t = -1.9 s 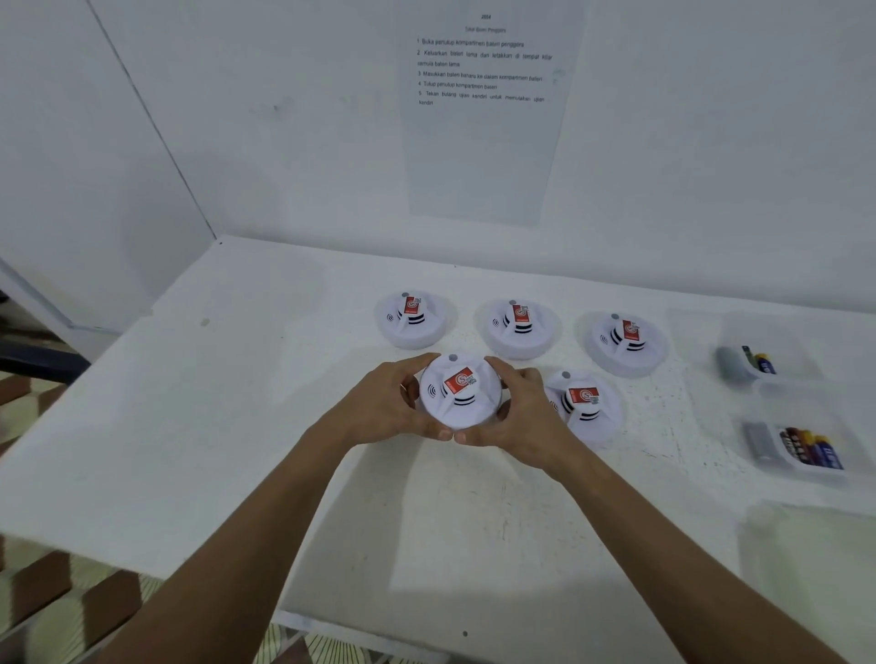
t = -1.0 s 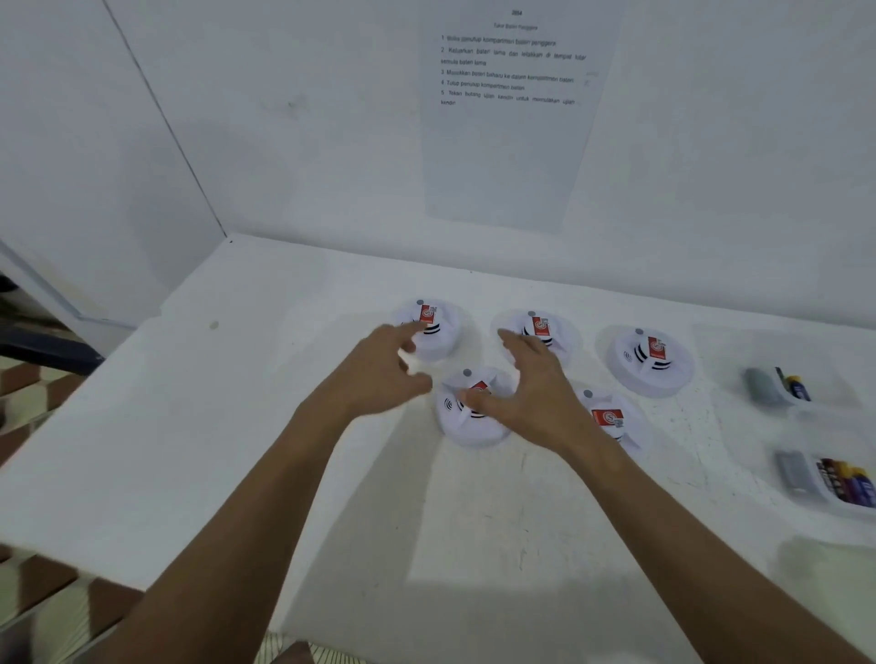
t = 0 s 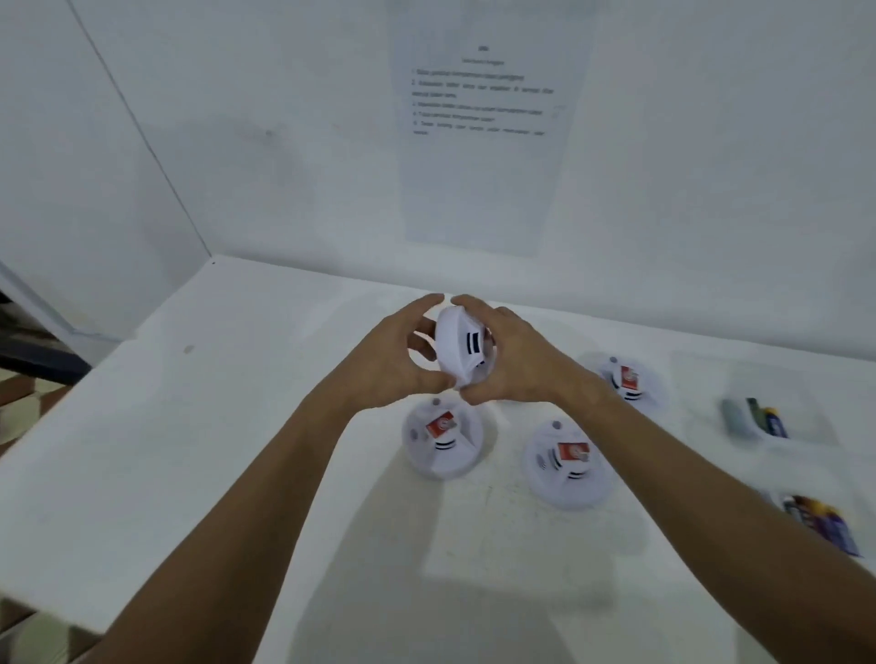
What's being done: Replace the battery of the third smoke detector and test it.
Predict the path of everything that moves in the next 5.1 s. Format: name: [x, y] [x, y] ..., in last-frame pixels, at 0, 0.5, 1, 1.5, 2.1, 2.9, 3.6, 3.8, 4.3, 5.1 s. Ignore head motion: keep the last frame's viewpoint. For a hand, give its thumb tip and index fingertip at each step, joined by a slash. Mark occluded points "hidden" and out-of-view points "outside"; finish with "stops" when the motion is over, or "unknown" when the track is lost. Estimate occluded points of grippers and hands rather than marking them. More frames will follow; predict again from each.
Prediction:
white round smoke detector: [464, 345] [783, 432] outside outside [867, 537] outside outside outside outside outside
white plastic cover plate: hidden [685, 400] [742, 446] [733, 461] [723, 472] [642, 542] [632, 554] stops
black AA battery: hidden hidden hidden hidden hidden [861, 548] outside outside outside hidden
red AA battery: hidden hidden hidden hidden hidden [867, 548] outside outside outside outside
left hand: [456, 383]/[448, 299] [756, 467]/[769, 374] outside outside/[867, 473] outside/[806, 499] [797, 575]/[766, 498] outside outside outside [785, 405]/[769, 398]
right hand: [452, 398]/[454, 299] [788, 526]/[772, 382] outside outside/[855, 457] [864, 614]/[865, 492] outside outside outside outside outside

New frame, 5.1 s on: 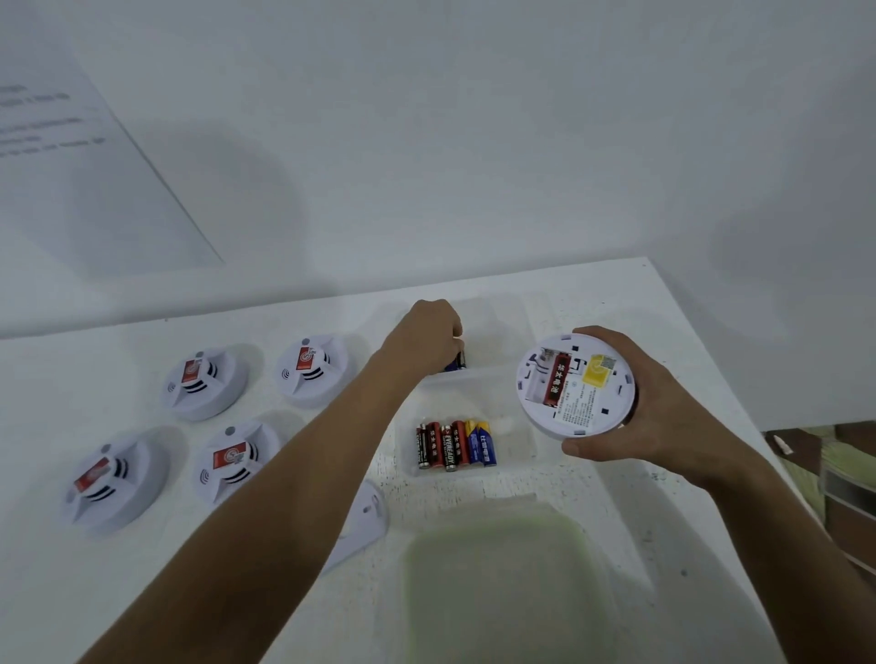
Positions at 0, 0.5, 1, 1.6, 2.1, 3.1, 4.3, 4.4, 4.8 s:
white round smoke detector: [576, 386] [572, 386] [553, 391] [566, 378] [580, 391] [629, 471] [593, 489] stops
red AA battery: [556, 379] [549, 378] [532, 382] [529, 357] [471, 352] stops
blue and yellow AA battery: [486, 444] [486, 444] [486, 444] [486, 444] [486, 444] [489, 444] [564, 482] [568, 483] [571, 487]
left hand: [457, 339]/[453, 335] [549, 395]/[553, 354] [532, 405]/[540, 355] [534, 339]/[517, 327] [479, 332]/[469, 321] [498, 434]/[480, 420] [585, 497]/[569, 427] [586, 575]/[572, 428] [573, 566]/[577, 450]
right hand: [571, 456]/[565, 345] [566, 459]/[553, 338] [550, 462]/[537, 345] [556, 442]/[553, 337] [573, 456]/[567, 350] [626, 553]/[612, 419] [589, 576]/[567, 430] [592, 571]/[570, 429] [595, 569]/[569, 427]

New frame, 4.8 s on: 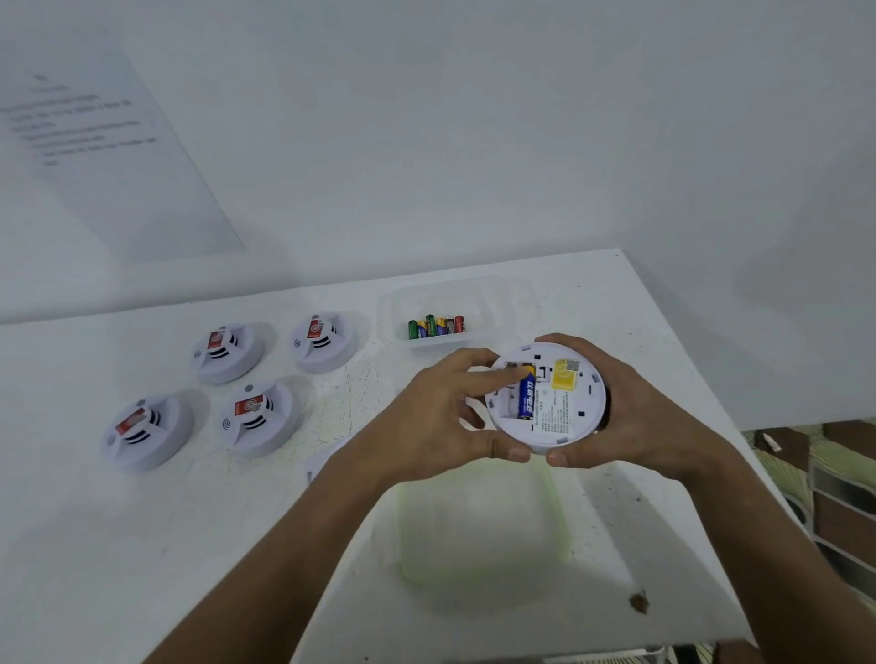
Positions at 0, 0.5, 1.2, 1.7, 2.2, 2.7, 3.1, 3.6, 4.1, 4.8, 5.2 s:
white round smoke detector: [546, 396] [574, 404] [566, 397] [529, 396] [444, 435] [440, 418] [392, 436] [247, 450] [122, 480] [63, 507] [51, 509]
white plastic cover plate: [324, 463] [324, 463] [324, 463] [324, 463] [331, 466] [336, 468] [323, 475] [203, 453] [86, 481] [19, 509] [18, 511]
blue and yellow AA battery: [527, 392] [555, 397] [548, 390] [503, 391] [417, 440] [408, 424] [353, 443] hidden hidden hidden hidden
blue and yellow AA battery: hidden [456, 390] [502, 343] [493, 387] [418, 430] [420, 412] [380, 430] hidden hidden hidden hidden
left hand: [528, 451]/[534, 369] [468, 393]/[454, 363] [508, 335]/[498, 316] [491, 410]/[489, 398] [419, 451]/[379, 378] [348, 502]/[319, 456] [331, 513]/[301, 480] [212, 504]/[209, 421] [80, 539]/[106, 444] [23, 553]/[61, 462] outside/[14, 436]
right hand: [548, 460]/[530, 355] [577, 471]/[558, 365] [566, 461]/[553, 358] [524, 462]/[510, 355] [463, 509]/[421, 392] [459, 493]/[421, 380] [409, 510]/[373, 396] [257, 522]/[229, 406] [139, 547]/[119, 433] [57, 577]/[45, 462] [82, 573]/[59, 444]

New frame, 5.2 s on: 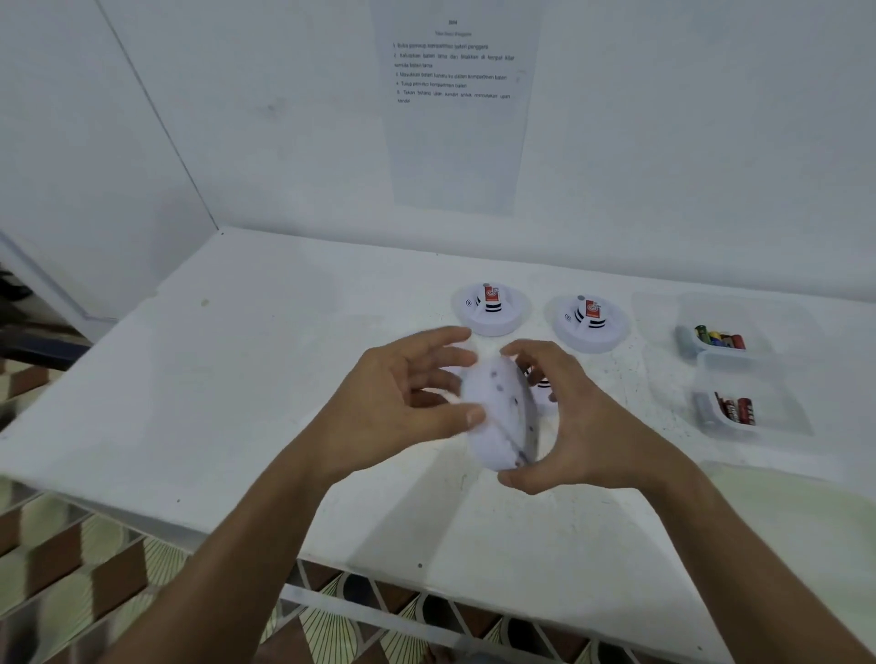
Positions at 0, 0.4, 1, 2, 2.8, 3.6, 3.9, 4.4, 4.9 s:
white round smoke detector: [500, 413] [517, 388] [489, 392] [488, 379] [480, 367] [479, 351] stops
left hand: [474, 416]/[471, 338] [500, 469]/[498, 348] [481, 452]/[485, 359] [483, 436]/[489, 354] [478, 413]/[481, 324] [476, 390]/[480, 305] [474, 388]/[478, 305] stops
right hand: [499, 478]/[499, 357] [509, 458]/[517, 340] [493, 456]/[490, 340] [495, 437]/[493, 329] [482, 422]/[486, 320] [483, 403]/[484, 310] [483, 399]/[485, 307] stops

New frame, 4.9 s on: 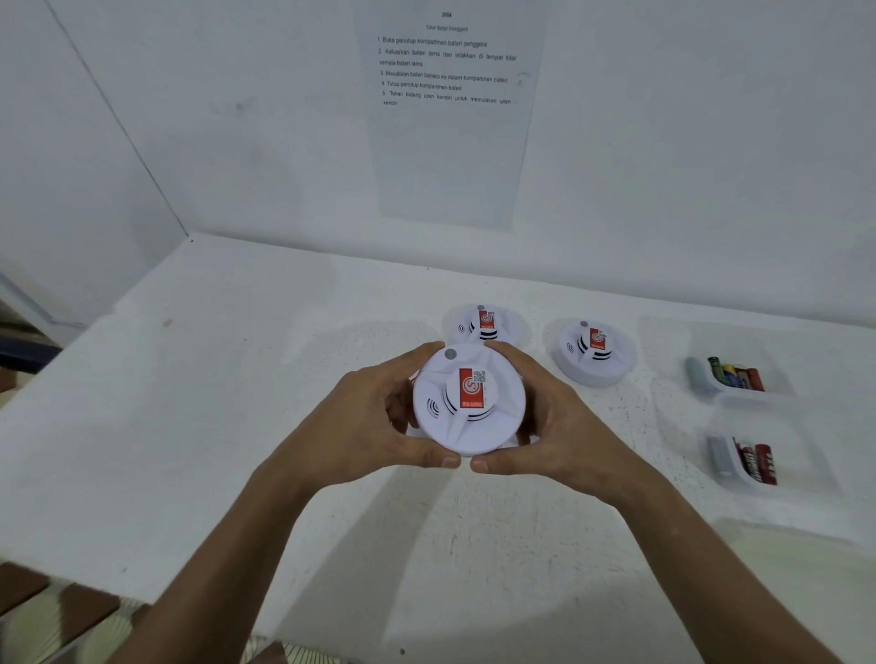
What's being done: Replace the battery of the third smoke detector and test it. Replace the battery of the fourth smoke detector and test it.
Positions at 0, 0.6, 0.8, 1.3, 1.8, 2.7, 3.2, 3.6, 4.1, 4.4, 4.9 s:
white round smoke detector: [469, 398] [448, 376] [427, 341] [386, 315] [380, 324] stops
white round smoke detector: [485, 327] [485, 327] [485, 327] [485, 327] [485, 327] [496, 330] [683, 366] [794, 417] [826, 447] [816, 455] [805, 475]
white plastic cover plate: hidden hidden hidden hidden hidden hidden [650, 358] [755, 403] [783, 433] [773, 440] [780, 442]
left hand: [466, 453]/[471, 353] [439, 425]/[444, 337] [423, 388]/[429, 315] [381, 348]/[382, 298] [378, 331]/[362, 280] [482, 368]/[481, 314] [643, 376]/[659, 303] [779, 458]/[785, 368] [823, 489]/[831, 411] [830, 507]/[800, 414] [835, 519]/[794, 427]
right hand: [474, 459]/[475, 352] [450, 431]/[456, 329] [433, 390]/[431, 304] [386, 356]/[398, 310] [399, 347]/[412, 298] [496, 373]/[510, 320] [660, 431]/[681, 324] [791, 497]/[791, 367] [808, 527]/[819, 390] [812, 529]/[807, 398] [801, 545]/[798, 414]

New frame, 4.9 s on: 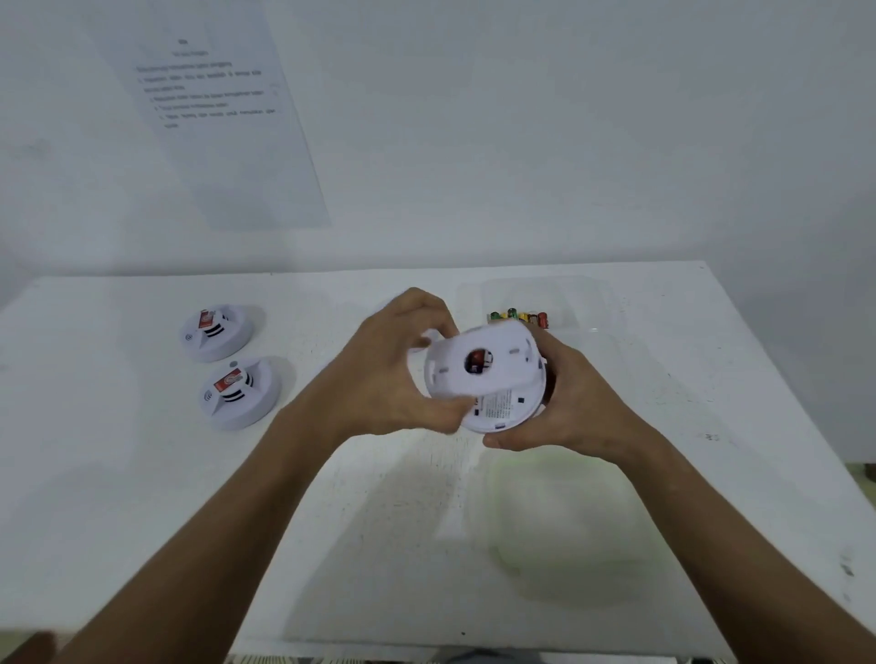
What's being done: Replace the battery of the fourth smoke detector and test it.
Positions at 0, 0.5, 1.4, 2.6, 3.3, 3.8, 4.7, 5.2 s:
white round smoke detector: [498, 383] [547, 398] [557, 393] [671, 354] [667, 348] [658, 354] [685, 364] [695, 375]
white plastic cover plate: [479, 361] [422, 453] [428, 458] stops
black and silver AA battery: hidden [512, 392] [521, 390] [557, 322] hidden hidden [562, 322] hidden
dark blue and red AA battery: hidden [528, 395] [536, 390] [651, 347] [644, 341] [637, 345] [571, 317] [573, 319]
left hand: [468, 408]/[457, 345] [429, 490]/[394, 467] [523, 402]/[539, 358] [568, 308]/[559, 300] [652, 323]/[651, 302] [643, 363]/[646, 324] [580, 304]/[573, 296] [582, 302]/[574, 290]
right hand: [489, 439]/[489, 336] [547, 466]/[540, 357] [556, 448]/[540, 349] [655, 405]/[667, 318] [648, 398]/[662, 308] [641, 402]/[648, 315] [675, 409]/[677, 331] [685, 424]/[685, 337]

